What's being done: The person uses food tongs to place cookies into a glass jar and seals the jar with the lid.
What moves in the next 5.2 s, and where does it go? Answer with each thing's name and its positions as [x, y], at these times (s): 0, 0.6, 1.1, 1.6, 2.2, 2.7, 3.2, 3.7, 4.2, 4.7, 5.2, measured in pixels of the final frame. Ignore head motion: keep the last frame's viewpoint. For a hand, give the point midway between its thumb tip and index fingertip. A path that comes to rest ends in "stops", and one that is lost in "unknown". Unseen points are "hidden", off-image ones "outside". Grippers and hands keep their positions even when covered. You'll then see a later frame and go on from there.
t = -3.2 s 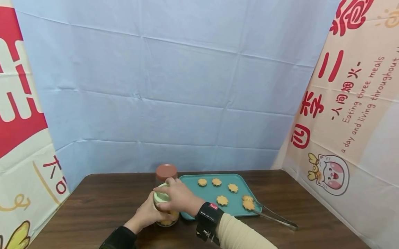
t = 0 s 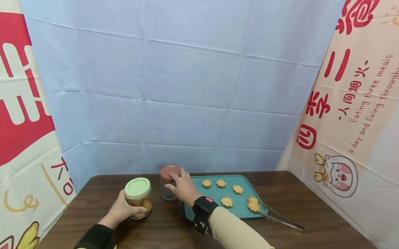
clear glass jar: [168, 190] [171, 194] [174, 201] [177, 204] [177, 208] stops
reddish-brown lid: [170, 173] [171, 177] [171, 181] [172, 185] [171, 189] [168, 191] stops
left hand: [143, 196] [140, 194] [141, 212] [164, 205] [172, 200] [178, 200] stops
right hand: [173, 179] [174, 184] [174, 190] [175, 193] [174, 196] [170, 191] [167, 194] [163, 198] [163, 195] [168, 197] [169, 195]

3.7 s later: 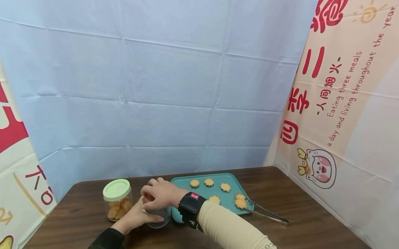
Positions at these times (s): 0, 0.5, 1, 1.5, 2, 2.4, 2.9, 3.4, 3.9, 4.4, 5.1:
reddish-brown lid: [153, 196] [153, 197] [154, 197] [153, 196] [166, 185] [184, 182] [197, 181] [213, 178] [232, 175] [237, 177] [249, 181]
right hand: [148, 201] [148, 199] [153, 199] [154, 198] [166, 186] [183, 182] [196, 180] [213, 177] [231, 175] [237, 176] [250, 181]

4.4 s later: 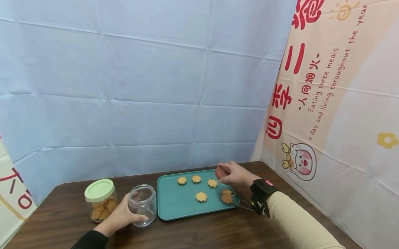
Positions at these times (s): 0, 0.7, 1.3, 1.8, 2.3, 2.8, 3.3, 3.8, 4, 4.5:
reddish-brown lid: [223, 173] [234, 177] [242, 182] [245, 186] [247, 188] [248, 188] stops
right hand: [222, 173] [235, 176] [242, 182] [244, 186] [246, 189] [248, 187] [248, 197] [249, 203] [250, 206] [253, 209]

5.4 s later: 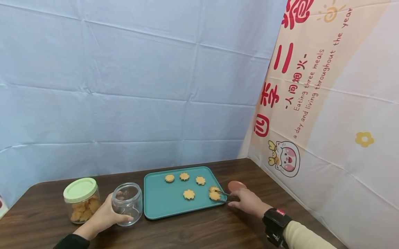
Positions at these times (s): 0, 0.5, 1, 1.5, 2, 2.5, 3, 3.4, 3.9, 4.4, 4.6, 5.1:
metal food tongs: [229, 198] [227, 197] [225, 195] [223, 192] [221, 188] [220, 186] [219, 182] [216, 181] [208, 181] [202, 181] [199, 180] [192, 180]
flower-shaped cookie: [214, 196] [213, 195] [213, 190] [212, 187] [210, 182] [210, 180] [208, 175] [206, 174] [199, 173] [194, 173] [191, 172] [185, 172]
right hand: [234, 201] [231, 201] [232, 196] [230, 194] [227, 191] [227, 188] [226, 185] [223, 184] [217, 181] [212, 182] [210, 181] [205, 180]

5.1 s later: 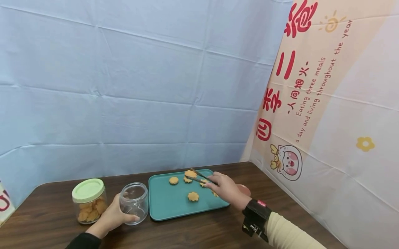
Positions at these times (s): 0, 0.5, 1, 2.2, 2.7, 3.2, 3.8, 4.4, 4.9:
metal food tongs: [204, 179] [198, 179] [191, 180] [178, 182] [171, 183] [163, 184] [159, 186] [156, 190] [153, 192]
flower-shaped cookie: [190, 174] [184, 173] [178, 174] [164, 177] [157, 178] [148, 180] [145, 182] [141, 187] [138, 188]
right hand: [210, 182] [204, 181] [198, 183] [184, 186] [178, 186] [170, 188] [166, 191] [162, 194] [160, 195]

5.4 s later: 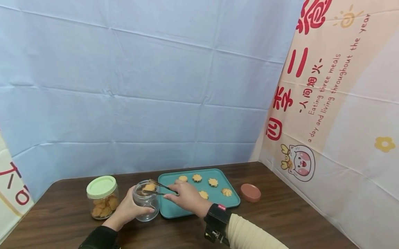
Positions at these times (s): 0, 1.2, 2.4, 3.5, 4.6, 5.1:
metal food tongs: [163, 190] [188, 187] [209, 192] [216, 199] stops
flower-shaped cookie: [149, 187] [152, 207] stops
right hand: [170, 193] [194, 190] [215, 195] [221, 201] stops

